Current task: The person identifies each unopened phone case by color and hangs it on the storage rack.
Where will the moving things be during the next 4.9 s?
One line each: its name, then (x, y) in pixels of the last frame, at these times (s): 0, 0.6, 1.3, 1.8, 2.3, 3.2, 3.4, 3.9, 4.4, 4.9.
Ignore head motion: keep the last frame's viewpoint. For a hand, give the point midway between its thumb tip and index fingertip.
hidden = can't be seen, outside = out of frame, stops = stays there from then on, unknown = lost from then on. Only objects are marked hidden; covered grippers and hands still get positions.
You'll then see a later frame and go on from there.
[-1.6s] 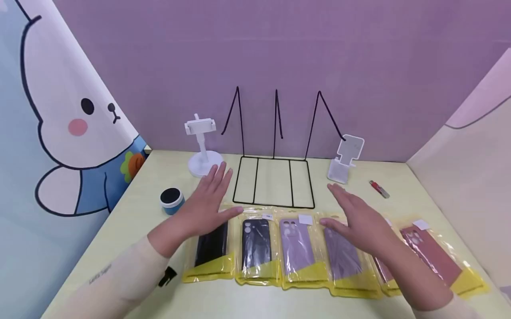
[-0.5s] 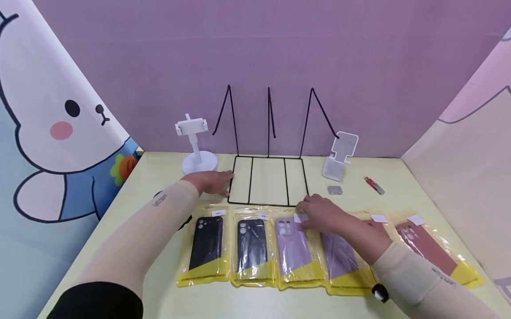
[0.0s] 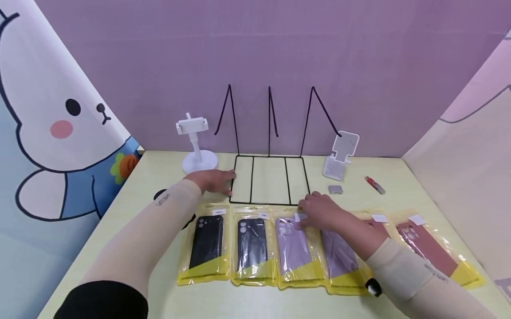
purple phone case in yellow bag: (296, 248) (296, 245) (296, 238) (294, 270) (296, 278) (297, 260) (298, 248) (314, 190) (332, 166) (324, 160)
right hand: (297, 220) (297, 218) (297, 206) (302, 203) (302, 236) (304, 220) (308, 214) (329, 170) (346, 140) (341, 132)

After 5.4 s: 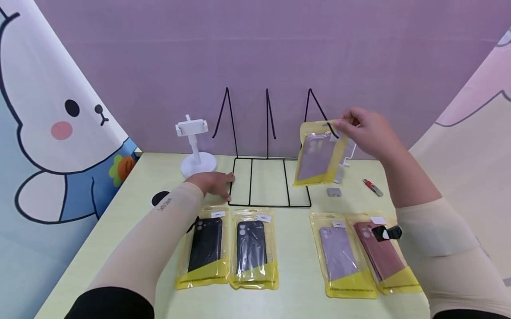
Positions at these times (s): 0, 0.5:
purple phone case in yellow bag: (320, 153) (311, 138)
right hand: (335, 125) (329, 111)

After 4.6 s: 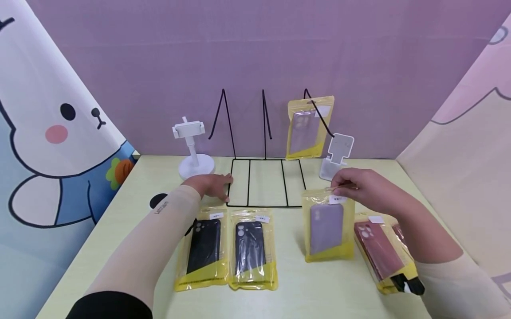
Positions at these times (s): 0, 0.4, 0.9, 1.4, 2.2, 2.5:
purple phone case in yellow bag: (328, 225) (319, 193) (328, 181) (326, 166) (316, 158) (311, 146)
right hand: (333, 193) (334, 179) (342, 152) (339, 134) (333, 126) (330, 119)

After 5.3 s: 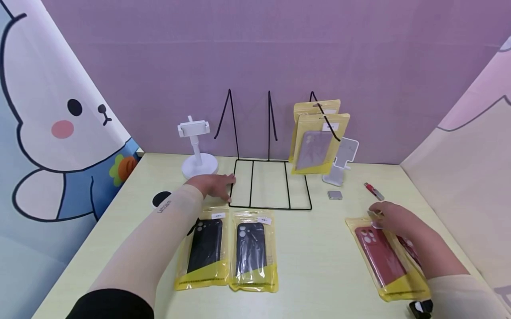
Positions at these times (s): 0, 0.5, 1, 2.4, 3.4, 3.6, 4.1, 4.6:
red phone case in yellow bag: (384, 257) (383, 259) (377, 256) (301, 198) (276, 170) (276, 166) (268, 161) (265, 146)
right hand: (371, 218) (370, 223) (365, 217) (319, 182) (289, 138) (287, 136) (285, 137) (282, 121)

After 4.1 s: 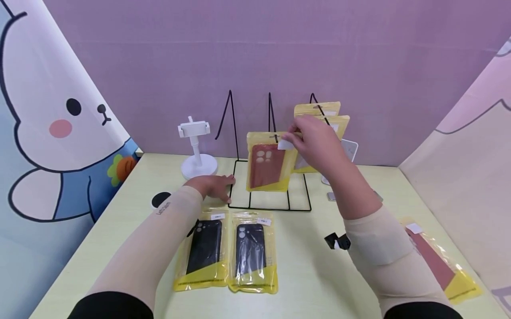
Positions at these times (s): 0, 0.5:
red phone case in yellow bag: (270, 162) (268, 147)
right hand: (285, 138) (283, 123)

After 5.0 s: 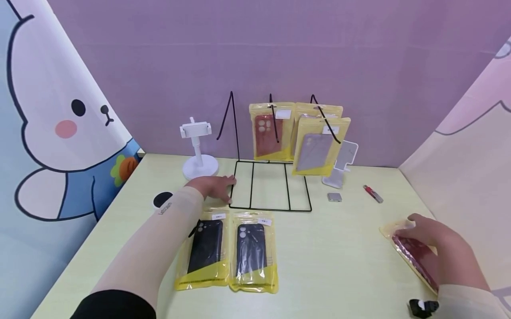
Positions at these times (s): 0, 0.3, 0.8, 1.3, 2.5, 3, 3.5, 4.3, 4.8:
red phone case in yellow bag: (420, 258) (415, 264) (395, 259) (371, 250) (290, 189) (279, 172) (271, 162) (270, 151) (269, 144)
right hand: (400, 225) (393, 232) (372, 223) (351, 209) (309, 162) (298, 142) (293, 141) (289, 124) (289, 120)

